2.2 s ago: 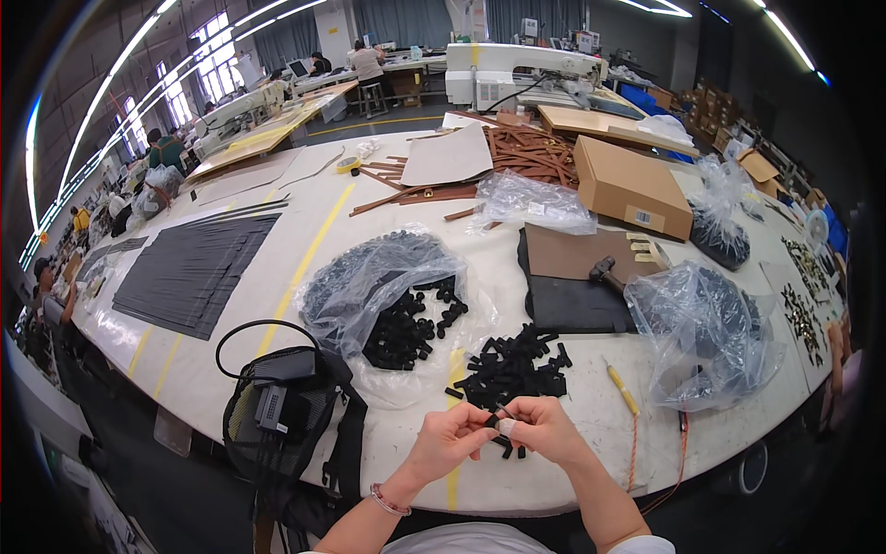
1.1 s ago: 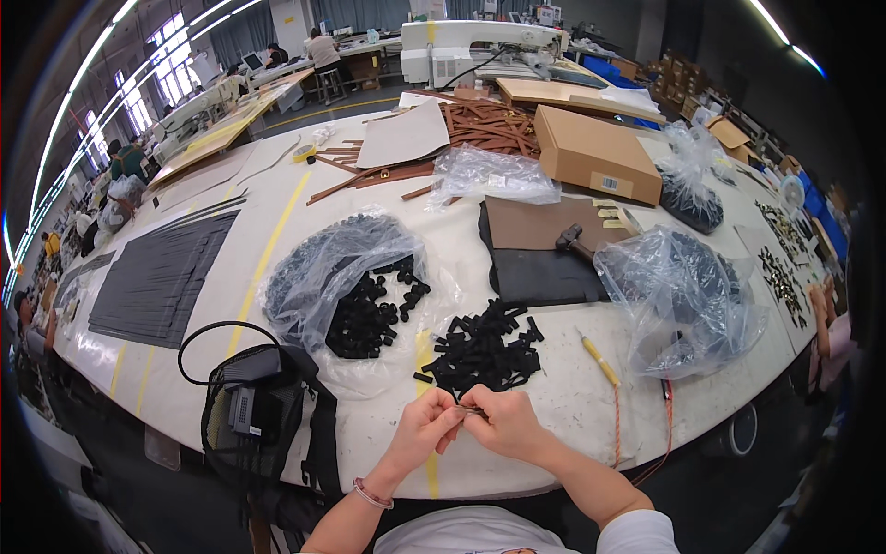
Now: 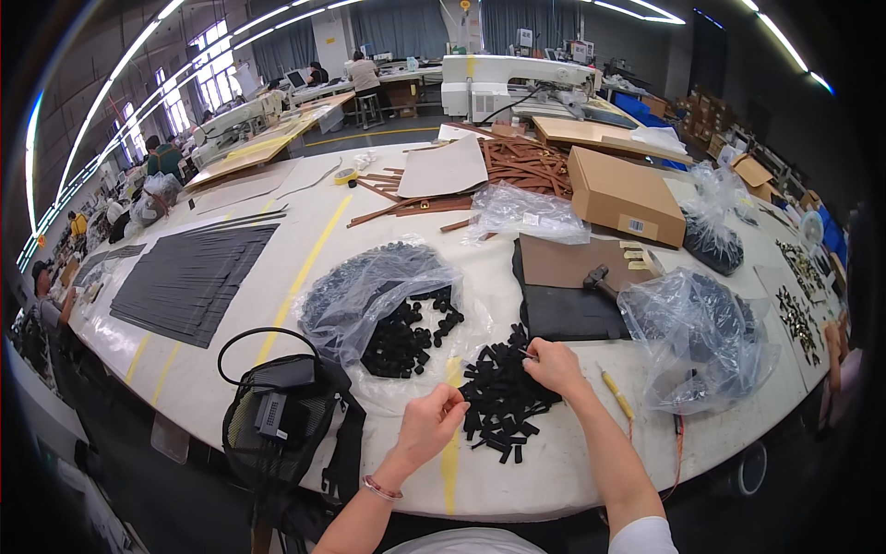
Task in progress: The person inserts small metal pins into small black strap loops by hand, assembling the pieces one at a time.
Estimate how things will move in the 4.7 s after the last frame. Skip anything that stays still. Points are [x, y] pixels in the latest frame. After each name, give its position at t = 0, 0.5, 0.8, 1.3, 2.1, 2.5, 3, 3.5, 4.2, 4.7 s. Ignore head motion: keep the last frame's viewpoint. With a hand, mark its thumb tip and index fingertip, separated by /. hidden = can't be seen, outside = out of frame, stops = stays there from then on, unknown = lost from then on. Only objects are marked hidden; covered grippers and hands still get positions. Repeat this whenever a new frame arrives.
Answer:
thin metal pin tool: [523, 352] [522, 368] [515, 376] [516, 379] [498, 401] [497, 404] [491, 424] [502, 411] [491, 423] [490, 434]
small black strap loop: [527, 356] [512, 387] [499, 387] [498, 399] [491, 403] [490, 404] [491, 418] [496, 424] [483, 420] [483, 430]
left hand: [464, 405]/[458, 404] [475, 397]/[481, 391] [490, 394]/[491, 387] [488, 396]/[492, 394] [481, 401]/[482, 402] [485, 407]/[486, 408] [481, 412]/[486, 417] [492, 429]/[492, 427] [479, 422]/[475, 418] [476, 428]/[485, 422]
right hand: [530, 361]/[535, 354] [514, 385]/[516, 385] [511, 395]/[510, 392] [508, 400]/[505, 393] [499, 413]/[492, 404] [500, 406]/[496, 398] [500, 421]/[497, 414] [504, 430]/[500, 420] [492, 426]/[497, 423] [501, 432]/[494, 441]

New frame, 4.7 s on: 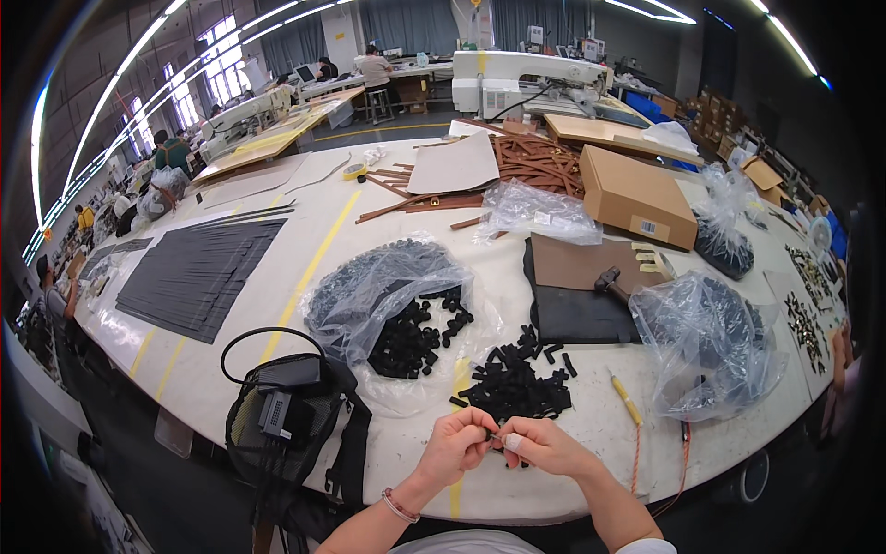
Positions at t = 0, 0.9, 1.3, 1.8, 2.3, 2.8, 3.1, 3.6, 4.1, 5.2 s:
thin metal pin tool: [497, 439] [500, 427] [496, 432] [493, 437] [495, 405] [495, 418] [564, 358] [563, 363] [527, 404] [515, 417]
small black strap loop: [490, 435] [492, 423] [491, 429] [490, 433] [487, 403] [487, 417] hidden hidden hidden hidden
small black strap loop: hidden hidden hidden hidden hidden hidden hidden [561, 370] [505, 426] [500, 415]
left hand: [483, 432]/[493, 426] [482, 422]/[492, 417] [482, 426]/[494, 422] [482, 429]/[494, 426] [482, 412]/[481, 400] [487, 418]/[479, 412] [435, 383]/[422, 372] [464, 400]/[461, 390] [499, 426]/[501, 419] [489, 424]/[487, 419]
right hand: [509, 438]/[501, 446] [505, 429]/[507, 428] [506, 435]/[501, 444] [502, 441]/[500, 449] [502, 408]/[504, 407] [503, 416]/[505, 416] [557, 370]/[567, 364] [565, 377]/[570, 373] [513, 426]/[509, 414] [505, 422]/[503, 417]

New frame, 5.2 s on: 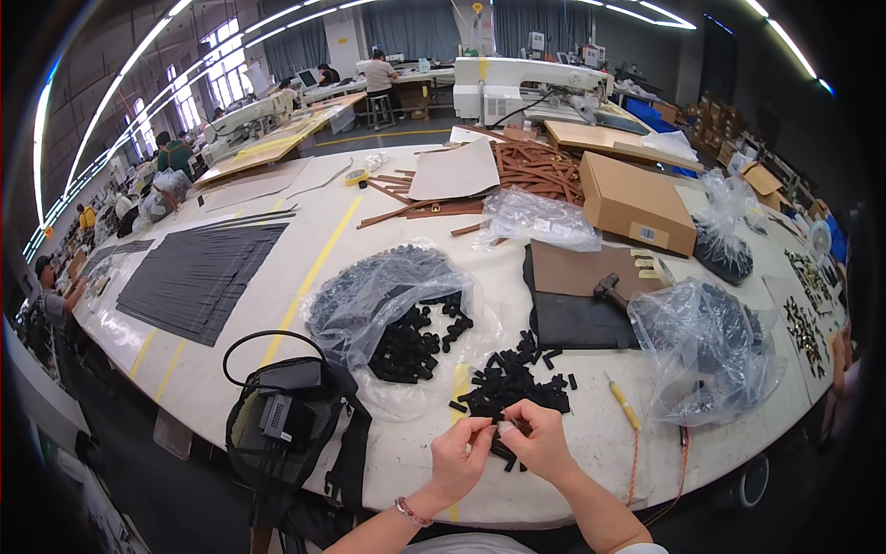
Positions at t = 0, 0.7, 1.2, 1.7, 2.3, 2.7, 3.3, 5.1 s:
thin metal pin tool: [514, 421] [504, 422] [503, 436] [514, 427] [517, 432] [495, 433] [492, 441] [571, 362]
small black strap loop: [498, 420] [493, 421] [494, 429] [498, 435] [498, 444] [488, 426] [486, 437] hidden
left hand: [488, 428]/[486, 424] [486, 428]/[484, 426] [491, 432]/[489, 435] [491, 437]/[490, 438] [495, 449]/[489, 447] [478, 427]/[480, 422] [476, 436]/[490, 428] [422, 376]/[412, 364]
right hand: [504, 426]/[502, 421] [504, 430]/[501, 419] [499, 434]/[504, 427] [501, 438]/[500, 423] [502, 447]/[507, 444] [505, 436]/[500, 437] [500, 444]/[496, 447] [568, 380]/[574, 370]

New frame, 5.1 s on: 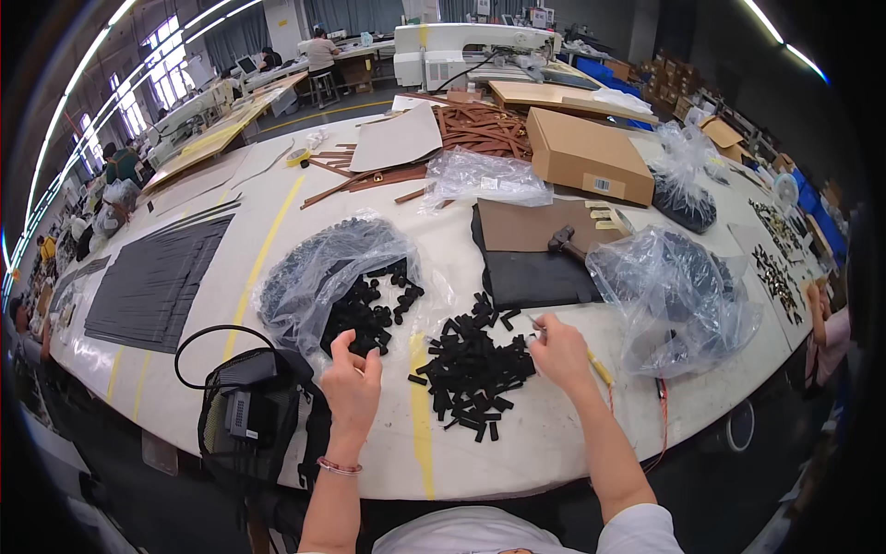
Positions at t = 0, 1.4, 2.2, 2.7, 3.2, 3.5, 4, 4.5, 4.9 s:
thin metal pin tool: [533, 323] [475, 391] [464, 418] [477, 400] [477, 395] [462, 403] [456, 408] [458, 417] [460, 386]
small black strap loop: hidden [463, 412] [465, 411] [466, 416] [464, 424] [454, 399] [447, 406] [451, 413] [450, 383]
left hand: [376, 354]/[364, 343] [455, 401]/[455, 401] [451, 406]/[455, 407] [458, 418]/[455, 417] [463, 427]/[461, 423] [452, 405]/[452, 397] [441, 406]/[448, 399] [443, 410]/[452, 404] [449, 394]/[441, 384]
right hand: [532, 341]/[537, 330] [471, 413]/[467, 408] [468, 414]/[469, 406] [473, 421]/[466, 408] [468, 423]/[475, 420] [464, 410]/[472, 401] [469, 410]/[463, 415] [467, 420]/[466, 424] [467, 386]/[470, 385]

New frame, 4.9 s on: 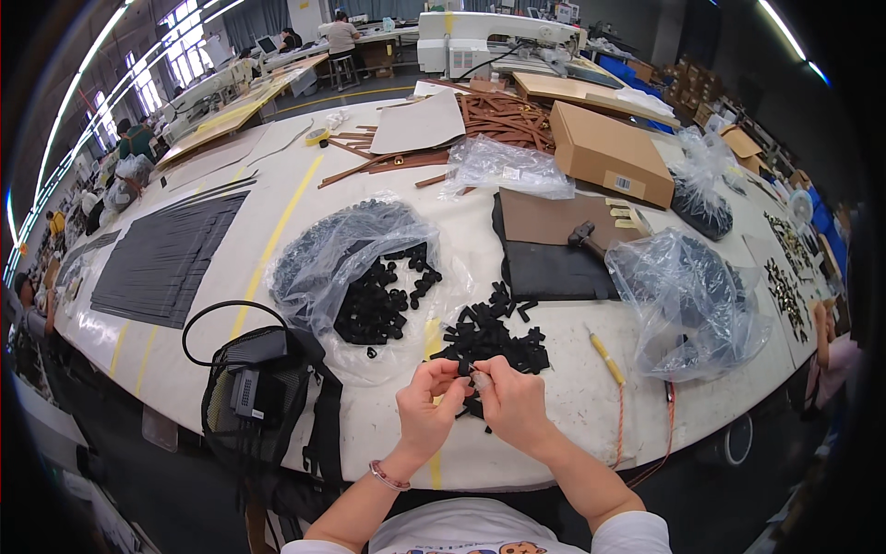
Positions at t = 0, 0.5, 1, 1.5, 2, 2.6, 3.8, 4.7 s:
thin metal pin tool: [473, 373] [487, 356] [522, 311] [479, 365] [476, 375] [475, 395] [487, 382] [465, 404]
small black strap loop: [464, 368] [417, 347] hidden hidden hidden hidden hidden hidden
small black strap loop: hidden hidden hidden [465, 381] [466, 380] [468, 394] [467, 396] [457, 399]
left hand: [462, 380]/[455, 369] [421, 353]/[415, 357] [416, 349]/[407, 361] [455, 379]/[462, 377] [459, 383]/[462, 386] [461, 393]/[464, 395] [464, 398]/[462, 389] [446, 398]/[457, 392]
right hand: [481, 373]/[484, 371] [490, 364]/[498, 354] [529, 321]/[535, 317] [477, 383]/[478, 379] [474, 390]/[471, 382] [476, 399]/[478, 391] [479, 405]/[480, 395] [477, 405]/[473, 409]

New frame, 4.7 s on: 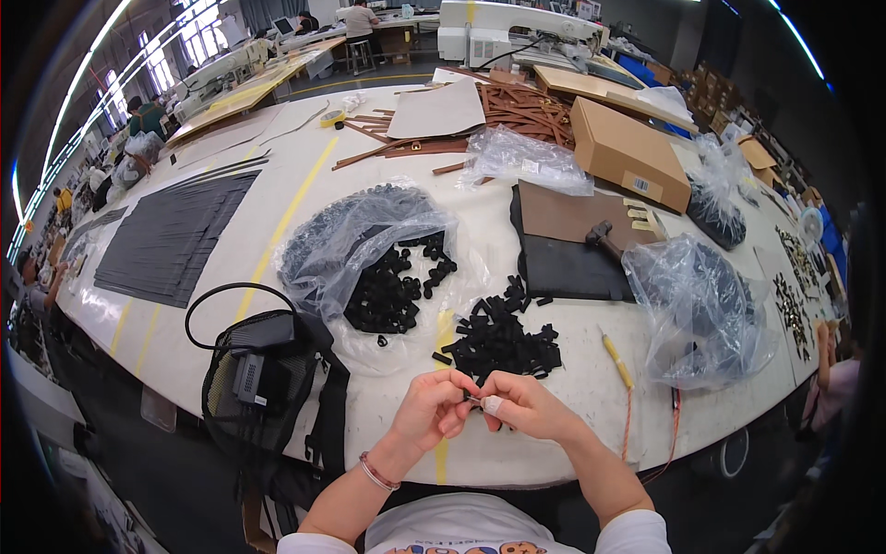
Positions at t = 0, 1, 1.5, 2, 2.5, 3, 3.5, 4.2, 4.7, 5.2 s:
thin metal pin tool: [476, 400] [486, 372] [480, 370] [542, 300] [555, 311] [496, 376] [487, 385] [471, 406] [492, 383] [493, 383]
small black strap loop: [468, 395] [478, 375] [454, 362] hidden hidden hidden hidden hidden hidden hidden
small black strap loop: hidden hidden hidden hidden [555, 322] [478, 390] [479, 388] [475, 399] [480, 401] [479, 393]
left hand: [457, 393]/[469, 388] [477, 382]/[471, 371] [453, 367]/[445, 358] [584, 544]/outside outside [469, 382]/[472, 383] [470, 389]/[472, 390] [465, 392]/[473, 397] [475, 407]/[475, 403] [476, 397]/[470, 393]
right hand: [489, 402]/[484, 406] [493, 372]/[497, 369] [489, 378]/[492, 370] [552, 308]/[550, 300] [561, 322]/[563, 311] [487, 392]/[485, 381] [489, 389]/[487, 383] [486, 403]/[483, 395] [490, 405]/[479, 392] [483, 397]/[493, 397]

